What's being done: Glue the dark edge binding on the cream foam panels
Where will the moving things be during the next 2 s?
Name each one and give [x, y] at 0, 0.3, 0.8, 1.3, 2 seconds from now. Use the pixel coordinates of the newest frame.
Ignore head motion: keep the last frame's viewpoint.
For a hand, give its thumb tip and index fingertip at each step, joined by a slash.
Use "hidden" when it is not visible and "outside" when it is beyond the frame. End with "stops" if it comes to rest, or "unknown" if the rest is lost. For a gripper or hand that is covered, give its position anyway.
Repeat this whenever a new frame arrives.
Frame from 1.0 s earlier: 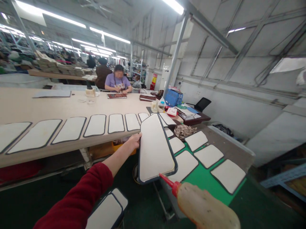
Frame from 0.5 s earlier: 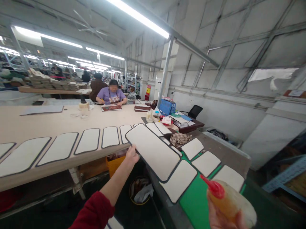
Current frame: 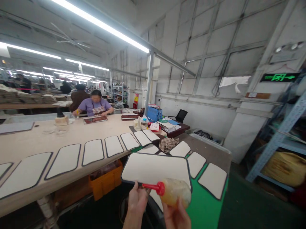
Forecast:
glue squeeze bottle with red nozzle: [172, 191] [178, 190] [176, 206] [231, 199] [224, 201]
cream foam panel with dark binding: [155, 170] [159, 170] [154, 184] [128, 195] [124, 204]
left hand: [141, 178]/[142, 167] [140, 204]/[141, 196] [157, 165]/[161, 160] [143, 174]/[147, 170] [135, 181]/[143, 178]
right hand: [181, 194]/[179, 187] [184, 195]/[184, 186] [183, 212]/[184, 202] [232, 210]/[236, 192] [224, 206]/[221, 178]

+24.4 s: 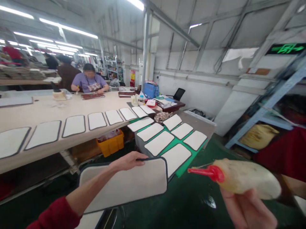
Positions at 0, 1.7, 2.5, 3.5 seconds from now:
cream foam panel with dark binding: [124, 183] [138, 176] [134, 173] [127, 165]
left hand: [148, 166]/[150, 167] [157, 155]/[163, 159] [156, 151]/[160, 153] [147, 138]/[151, 138]

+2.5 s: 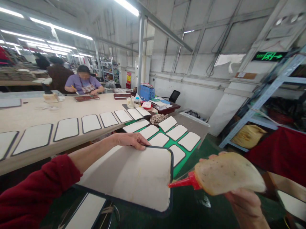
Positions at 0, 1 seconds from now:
cream foam panel with dark binding: [127, 175] [121, 168]
left hand: [148, 153]/[153, 155] [140, 140]/[145, 140]

